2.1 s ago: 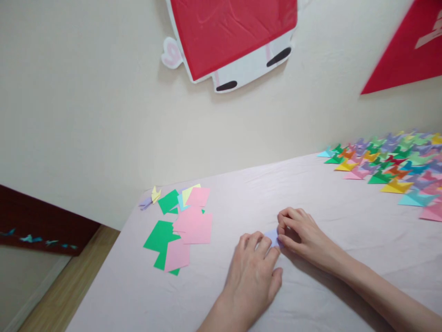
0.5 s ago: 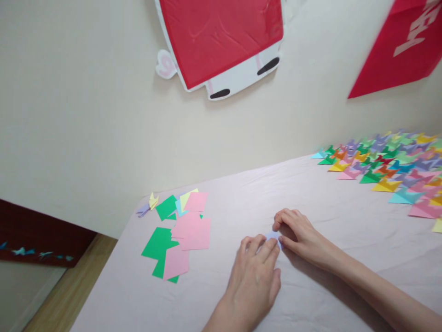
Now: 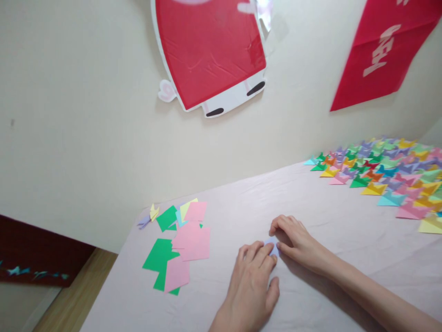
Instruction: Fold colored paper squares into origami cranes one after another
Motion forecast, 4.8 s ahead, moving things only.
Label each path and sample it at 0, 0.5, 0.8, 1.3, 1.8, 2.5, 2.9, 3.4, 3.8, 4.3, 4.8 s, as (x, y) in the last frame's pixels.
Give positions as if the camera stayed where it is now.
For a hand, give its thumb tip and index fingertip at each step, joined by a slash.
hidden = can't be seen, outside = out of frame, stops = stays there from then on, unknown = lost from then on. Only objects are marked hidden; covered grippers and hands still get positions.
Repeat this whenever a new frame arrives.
lavender origami paper: (272, 245) (269, 244) (272, 249) (273, 257) (271, 258) (269, 253) stops
left hand: (276, 280)/(281, 264) (285, 279)/(277, 249) (283, 272)/(275, 246) (279, 278)/(276, 260) (276, 269)/(272, 265) (267, 260)/(269, 264) (262, 256)/(265, 259) (262, 255)/(264, 257) (259, 252)/(263, 254) (259, 252)/(262, 254) (262, 254)/(264, 251)
right hand: (284, 244)/(273, 237) (280, 236)/(276, 236) (279, 249)/(272, 245) (286, 254)/(272, 245) (280, 262)/(275, 261) (275, 256)/(277, 261) (275, 252)/(278, 258) (276, 251)/(279, 257) (279, 250)/(272, 254) (280, 250)/(272, 255) (275, 252)/(272, 254)

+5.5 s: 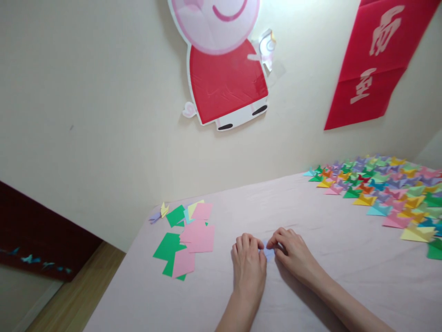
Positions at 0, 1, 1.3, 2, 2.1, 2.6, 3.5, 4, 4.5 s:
lavender origami paper: (267, 251) (266, 253) (266, 251) (266, 247) (264, 249) (267, 263) stops
left hand: (257, 253)/(264, 249) (259, 256)/(264, 251) (257, 258)/(263, 246) (255, 258)/(259, 239) (253, 258)/(261, 241) (267, 287)/(269, 264) (261, 288)/(270, 277) (265, 286)/(273, 271) (265, 284)/(271, 270)
right hand: (279, 248)/(269, 250) (279, 249)/(269, 250) (280, 249)/(269, 250) (271, 250)/(267, 251) (273, 251)/(266, 251) (275, 261)/(269, 266) (268, 255)/(271, 262) (269, 255)/(272, 262) (272, 254)/(270, 257)

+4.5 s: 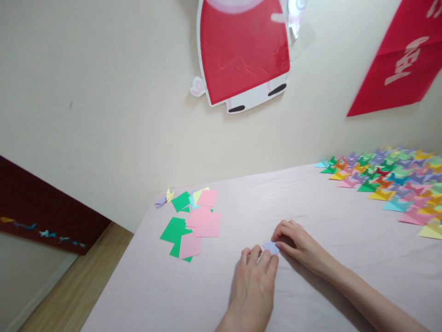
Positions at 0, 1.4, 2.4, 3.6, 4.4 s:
lavender origami paper: (271, 249) (271, 251) (268, 259) (268, 256) (270, 253)
left hand: (270, 270)/(277, 258) (265, 279)/(273, 274) (279, 273)/(271, 254) (261, 255)/(264, 258) (259, 255)/(264, 256)
right hand: (278, 243)/(277, 246) (287, 248)/(275, 242) (277, 258)/(271, 262) (273, 250)/(277, 257) (283, 251)/(277, 253)

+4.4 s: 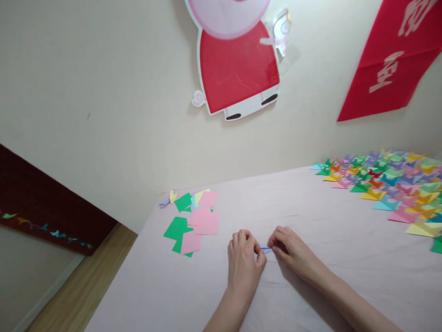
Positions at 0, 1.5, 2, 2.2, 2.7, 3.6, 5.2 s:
lavender origami paper: (264, 249) (260, 250) (262, 249) (262, 249) (263, 250) (262, 251) (248, 234)
left hand: (255, 251)/(258, 251) (257, 251)/(261, 248) (257, 252)/(261, 248) (256, 252)/(261, 248) (254, 255)/(261, 248) (251, 257)/(260, 249) (246, 231)/(247, 235)
right hand: (277, 247)/(271, 249) (269, 246)/(266, 248) (268, 249)/(266, 249) (268, 249)/(266, 249) (276, 249)/(266, 249) (275, 252)/(267, 251) (321, 275)/(317, 276)

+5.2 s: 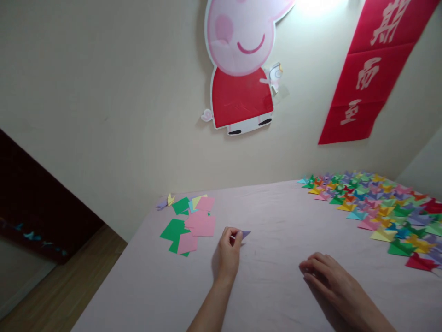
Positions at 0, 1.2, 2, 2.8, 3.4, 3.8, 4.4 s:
lavender origami paper: (242, 235) hidden (246, 225) (246, 224) (254, 226) (254, 227) (255, 230)
right hand: (303, 270)/(301, 273) (224, 222)/(219, 223) (249, 224)/(255, 234) (251, 223)/(254, 230) (252, 224)/(253, 225) (256, 223)/(258, 227) (254, 223)/(258, 234)

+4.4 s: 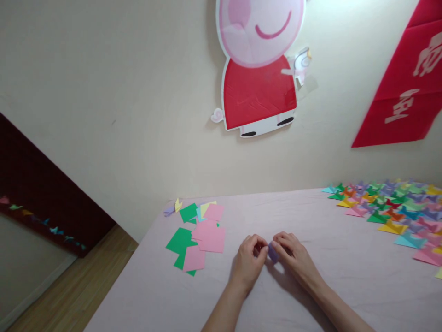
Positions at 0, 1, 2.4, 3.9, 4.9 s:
left hand: (266, 248)/(268, 250) (260, 249)/(267, 249) (261, 251)/(267, 252) (260, 240)/(263, 244) (264, 238)/(267, 245)
right hand: (272, 243)/(277, 257) (277, 251)/(271, 254) (278, 247)/(272, 251) (270, 244)/(268, 248) (267, 243)/(269, 248)

